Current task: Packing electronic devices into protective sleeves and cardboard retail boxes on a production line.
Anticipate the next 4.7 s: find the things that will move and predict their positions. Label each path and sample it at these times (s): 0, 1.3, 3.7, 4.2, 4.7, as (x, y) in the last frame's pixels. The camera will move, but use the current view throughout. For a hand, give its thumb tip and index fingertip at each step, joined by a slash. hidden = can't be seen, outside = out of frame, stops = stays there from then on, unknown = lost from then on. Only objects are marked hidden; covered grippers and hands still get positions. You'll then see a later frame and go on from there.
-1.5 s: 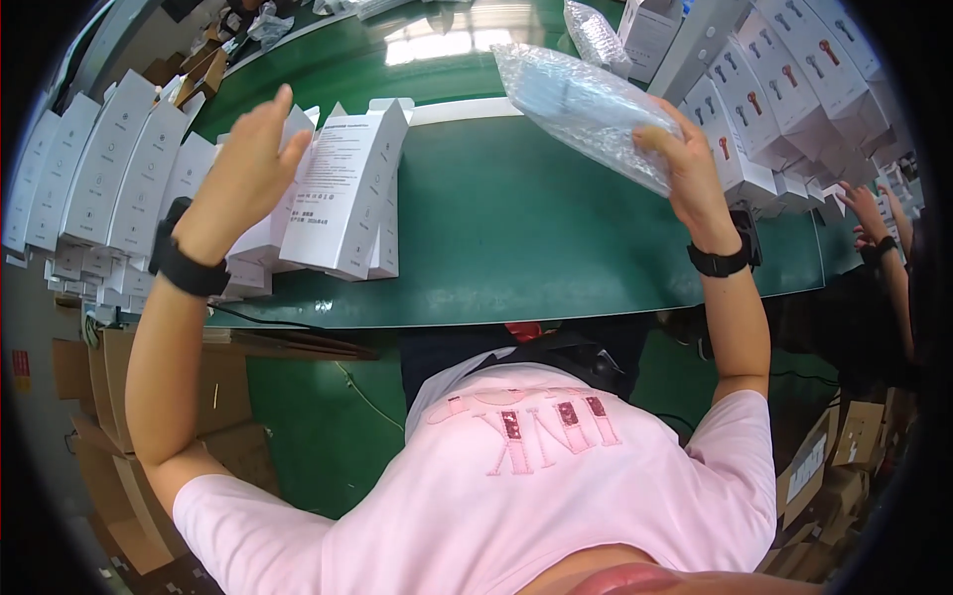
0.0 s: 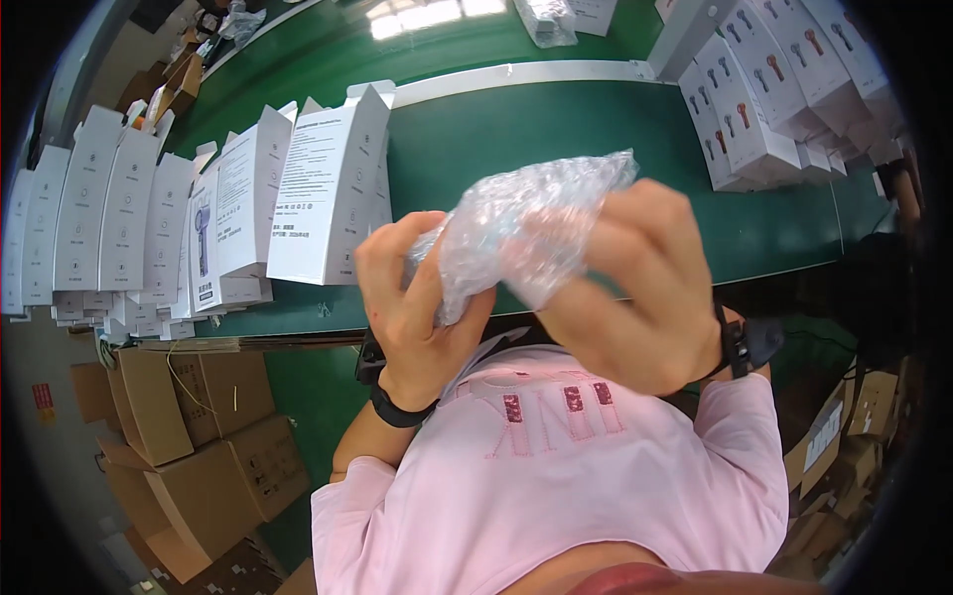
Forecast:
light blue fan in bubble sleeve: (514, 226) outside outside hidden hidden
left hand: (480, 280)/(465, 235) (474, 336)/(464, 310) (480, 322)/(460, 292) (501, 318)/(484, 290) (487, 286)/(468, 260)
right hand: (559, 292)/(540, 258) outside outside outside outside

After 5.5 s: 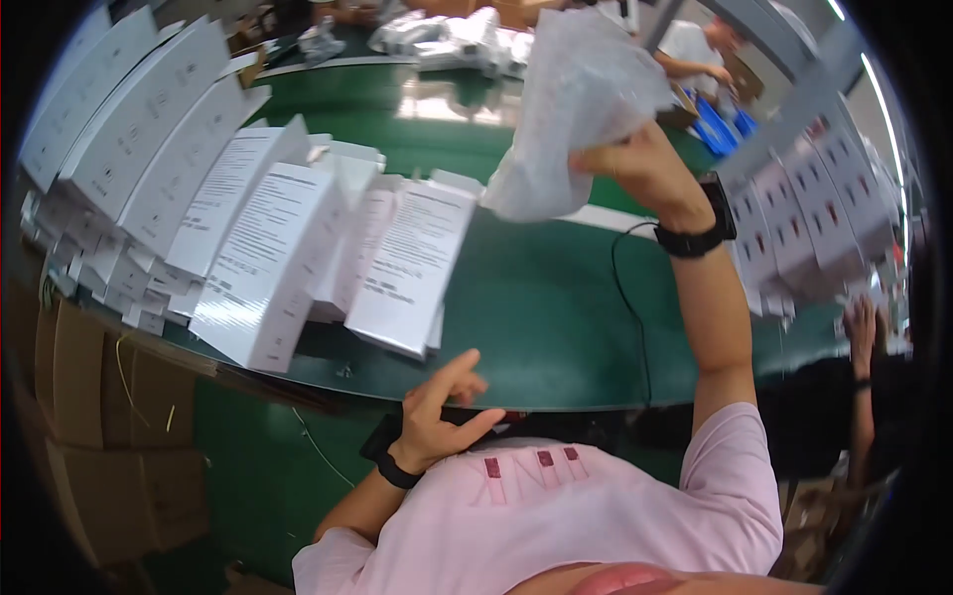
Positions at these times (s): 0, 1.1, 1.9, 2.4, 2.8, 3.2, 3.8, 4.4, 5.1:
light blue fan in bubble sleeve: (569, 116) (582, 323) (650, 362) (663, 373) (741, 359) (728, 317) (599, 286) (604, 290) (584, 320)
white retail box: (414, 260) (414, 260) (439, 240) (606, 205) (665, 283) (604, 315) (580, 307) (596, 310) (583, 336)
small clear accessory bag: hidden hidden hidden (599, 282) (641, 313) (641, 313) (641, 313) (701, 292) (640, 328)
left hand: (506, 413)/(473, 351) (543, 382)/(514, 327) (442, 236)/(395, 153) (622, 263)/(636, 251) (623, 292)/(670, 236) (608, 348)/(606, 261) (590, 336)/(564, 248) (581, 297)/(584, 229) (566, 281)/(573, 241)
right hand: (572, 163)/(550, 106) (618, 360)/(660, 321) (695, 322)/(668, 280) (708, 330)/(694, 318) (804, 353)/(803, 322) (775, 292)/(781, 256) (631, 262)/(636, 253) (693, 272)/(687, 255) (646, 319)/(642, 301)

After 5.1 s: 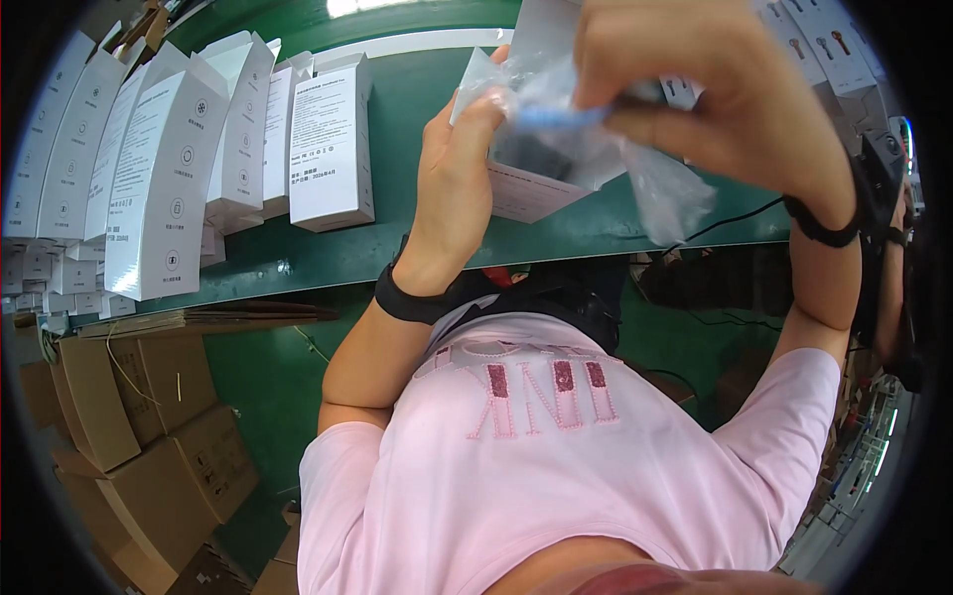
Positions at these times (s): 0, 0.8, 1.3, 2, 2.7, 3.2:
light blue fan in bubble sleeve: (539, 149) (575, 110) hidden hidden hidden hidden
white retail box: (536, 167) (548, 139) (562, 130) (569, 138) (724, 231) (808, 190)
small clear accessory bag: (610, 141) (570, 156) hidden hidden hidden hidden
left hand: (495, 98)/(505, 57) (552, 141)/(520, 71) (559, 180)/(550, 101) (560, 189)/(514, 82) (630, 275)/(666, 213) (637, 354)/(675, 260)
right hand: (615, 126)/(601, 99) (669, 239)/(637, 202) (561, 140)/(557, 50) (617, 175)/(583, 147) (641, 293)/(683, 190) (826, 193)/(842, 199)

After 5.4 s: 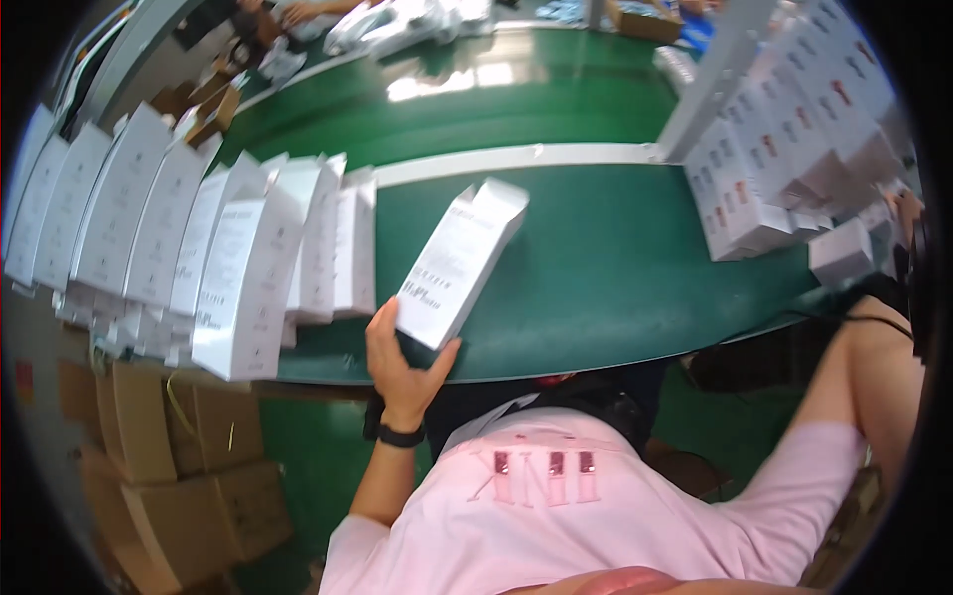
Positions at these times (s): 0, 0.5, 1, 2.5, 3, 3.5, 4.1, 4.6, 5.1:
white retail box: (459, 268) (528, 286) (728, 169) (508, 276) stops
light blue fan in bubble sleeve: (676, 67) (676, 67) (676, 67) (627, 74) (751, 239) (768, 272) (758, 268) (752, 266) (737, 271)
left hand: (447, 339)/(394, 295) (506, 382)/(444, 332) (729, 196)/(738, 90) (615, 511)/(545, 496) (709, 324)/(669, 262) (645, 332)/(649, 260) (624, 297)/(662, 237) (643, 294)/(680, 244) (647, 298)/(691, 256)

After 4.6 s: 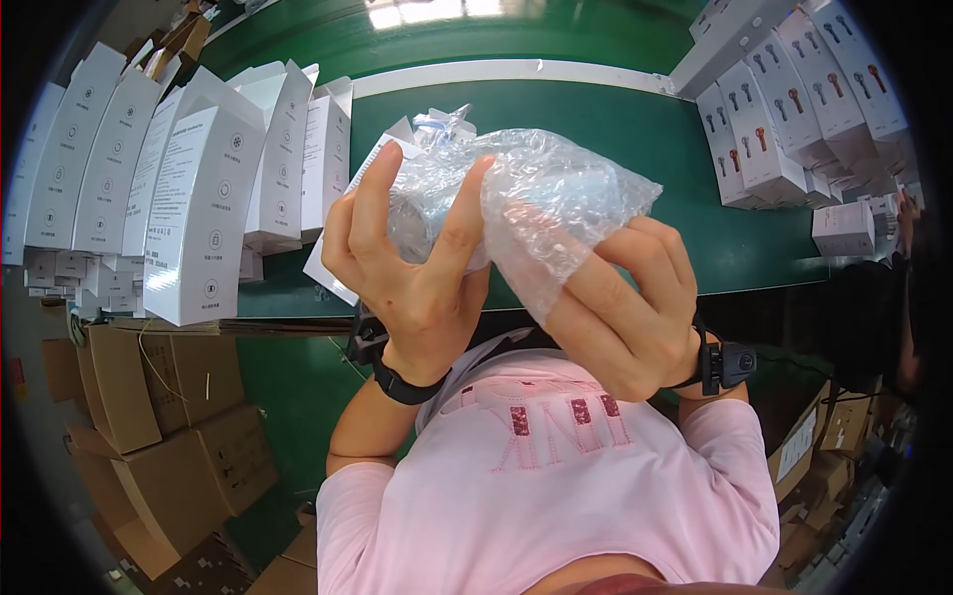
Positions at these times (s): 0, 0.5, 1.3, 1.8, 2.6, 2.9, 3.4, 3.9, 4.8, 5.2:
white retail box: (365, 193) (365, 193) (365, 193) (365, 193) (401, 183) (380, 211) (408, 212) (441, 217) (479, 171) (458, 170)
small clear accessory bag: (442, 126) (442, 126) (442, 126) (442, 126) (443, 127) (451, 138) (466, 158) (482, 179) (477, 132) (474, 111)
light blue fan in bubble sleeve: (514, 201) (523, 208) (539, 230) (566, 203) (515, 44) (456, 111) (484, 112) (530, 88) (453, 157) (452, 170)
left hand: (475, 224)/(489, 175) (482, 228)/(509, 188) (503, 276)/(508, 230) (512, 273)/(501, 210) (407, 240)/(328, 167) (399, 241)/(343, 185) (428, 254)/(375, 182) (452, 281)/(400, 186) (519, 209)/(378, 145) (504, 222)/(374, 142)
right hand: (547, 301)/(547, 274) (555, 291)/(551, 260) (567, 274)/(553, 249) (616, 229)/(637, 190) outside (496, 18)/(484, 33) (488, 7)/(476, 21) outside (503, 145)/(475, 123) (512, 100)/(489, 78)

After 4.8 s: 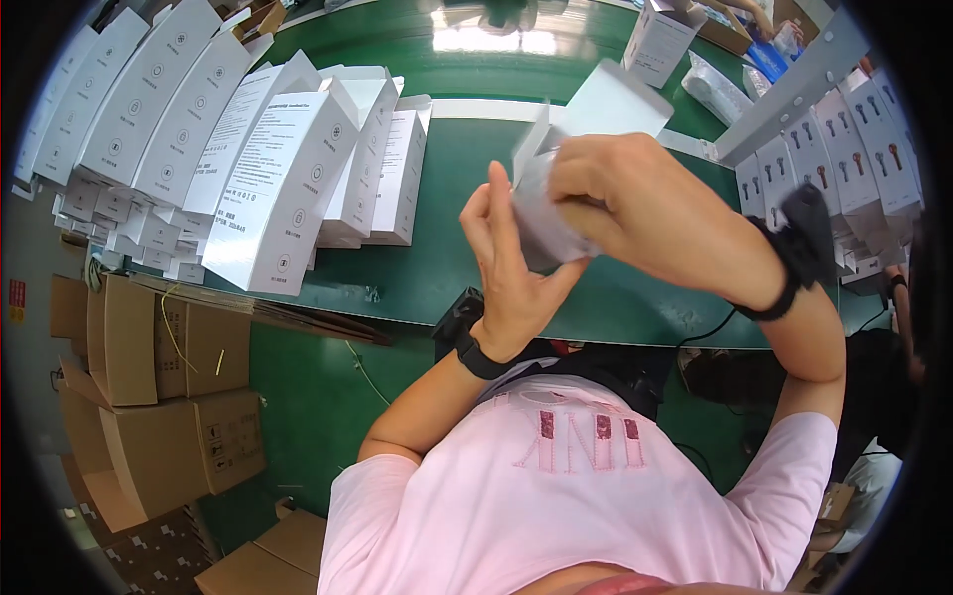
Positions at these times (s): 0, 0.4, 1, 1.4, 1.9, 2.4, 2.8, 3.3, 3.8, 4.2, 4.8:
white retail box: (548, 208) (531, 204) (543, 197) (525, 204) (527, 199) (528, 195) (503, 204) (805, 353) (838, 296) (851, 276) hidden
small clear accessory bag: (544, 175) (544, 154) hidden hidden hidden hidden hidden hidden hidden hidden hidden
white retail box: (658, 45) (658, 45) (658, 45) (658, 45) (658, 45) (658, 45) (658, 45) (539, 18) (581, 15) (469, 167) (449, 164)
light blue fan in bubble sleeve: (718, 89) (718, 89) (718, 89) (718, 89) (718, 89) (718, 89) (718, 89) (718, 89) (718, 89) (718, 89) (578, 156)
left hand: (575, 247)/(471, 168) (563, 257)/(467, 165) (528, 192)/(504, 153) (519, 215)/(511, 163) (523, 247)/(486, 153) (517, 248)/(500, 170) (484, 243)/(482, 178) (559, 20)/outside (589, 54)/(529, 7) (466, 177)/(435, 116) (494, 171)/(520, 164)
right hand: (583, 190)/(563, 168) (595, 154)/(578, 132) (612, 176)/(629, 94) (530, 190)/(528, 114) (560, 230)/(523, 200) (553, 254)/(515, 212) (512, 246)/(489, 190) (824, 356)/(859, 348) (854, 295)/(880, 307) (668, 83)/(697, 40) (617, 161)/(565, 113)

